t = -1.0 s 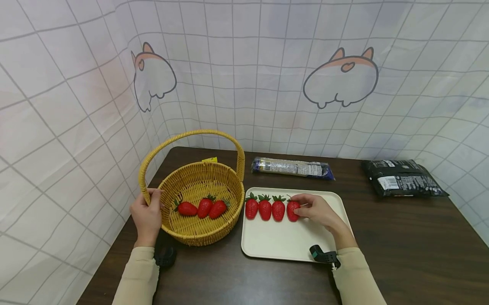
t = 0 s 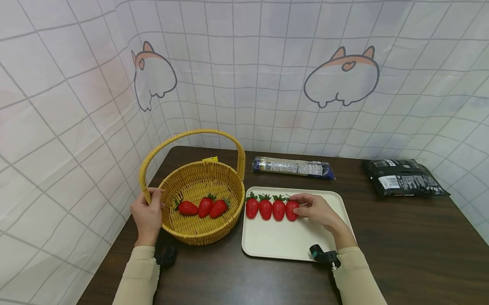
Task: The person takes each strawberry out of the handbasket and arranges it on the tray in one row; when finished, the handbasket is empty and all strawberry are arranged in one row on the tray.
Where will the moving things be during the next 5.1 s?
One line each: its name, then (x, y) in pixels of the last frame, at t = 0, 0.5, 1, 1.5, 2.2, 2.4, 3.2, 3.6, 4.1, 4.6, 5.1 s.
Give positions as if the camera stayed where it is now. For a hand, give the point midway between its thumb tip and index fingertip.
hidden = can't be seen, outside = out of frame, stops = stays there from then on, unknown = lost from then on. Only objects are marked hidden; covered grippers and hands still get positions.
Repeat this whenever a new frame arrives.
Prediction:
red strawberry: (206, 207) (206, 207) (206, 207) (206, 207) (206, 207) (204, 210) (201, 223) (198, 223) (197, 211) (205, 208) (236, 201)
right hand: (289, 202) (295, 199) (284, 188) (230, 184) (205, 192) (203, 200) (198, 218) (196, 217) (196, 207) (202, 200) (232, 194)

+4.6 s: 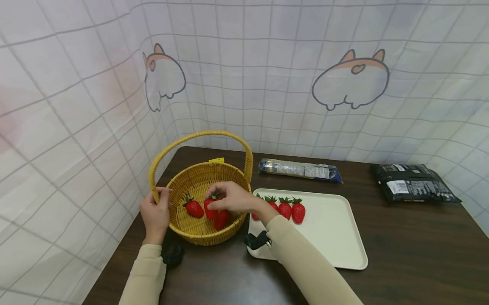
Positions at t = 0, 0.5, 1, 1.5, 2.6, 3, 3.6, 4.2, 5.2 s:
red strawberry: (212, 208) (242, 203) (270, 208) (296, 198) (322, 206) (321, 210) (318, 212) (314, 213) (312, 212)
right hand: (208, 200) (238, 195) (265, 198) (292, 191) (318, 198) (316, 201) (314, 204) (312, 206) (314, 202)

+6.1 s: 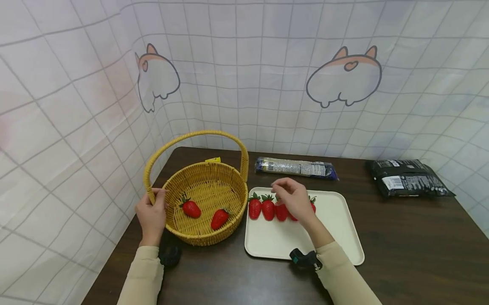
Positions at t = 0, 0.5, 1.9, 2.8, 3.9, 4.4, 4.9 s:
red strawberry: (220, 219) (220, 219) (214, 218) (211, 206) (257, 197) (288, 199) (313, 197)
right hand: (272, 185) (220, 194) (214, 216) (211, 202) (256, 189) (285, 192) (309, 189)

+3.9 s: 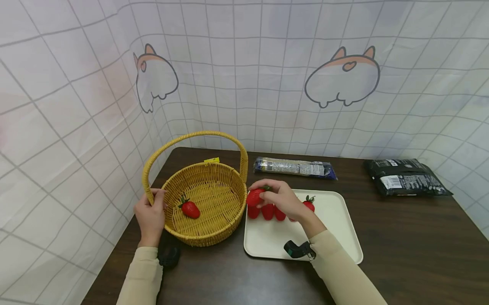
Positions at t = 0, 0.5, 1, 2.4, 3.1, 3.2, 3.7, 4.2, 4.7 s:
red strawberry: (256, 197) (287, 199) (312, 197) (327, 207) (323, 210) stops
right hand: (255, 190) (284, 192) (308, 189) (321, 198) (318, 200) (317, 200) (316, 201) (317, 200) (331, 184)

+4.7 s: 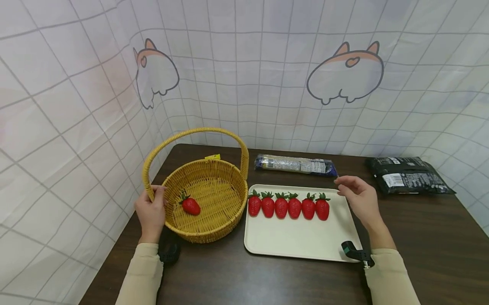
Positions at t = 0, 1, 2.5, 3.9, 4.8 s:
red strawberry: (190, 206) (190, 206) (191, 206) (202, 204) (249, 198)
right hand: (333, 181) (235, 194) (189, 198) (198, 205) (242, 191)

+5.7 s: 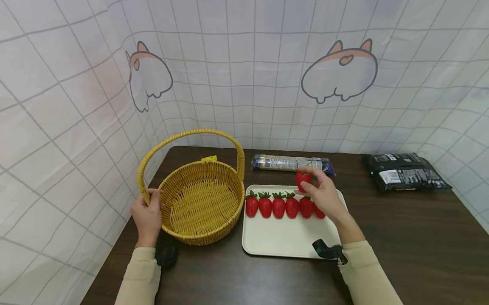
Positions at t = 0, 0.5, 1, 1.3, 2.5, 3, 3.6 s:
red strawberry: (303, 180) (335, 180) (343, 193) (342, 199) (335, 209) stops
right hand: (297, 176) (328, 172) (335, 183) (334, 189) (330, 201) (328, 200) (331, 197)

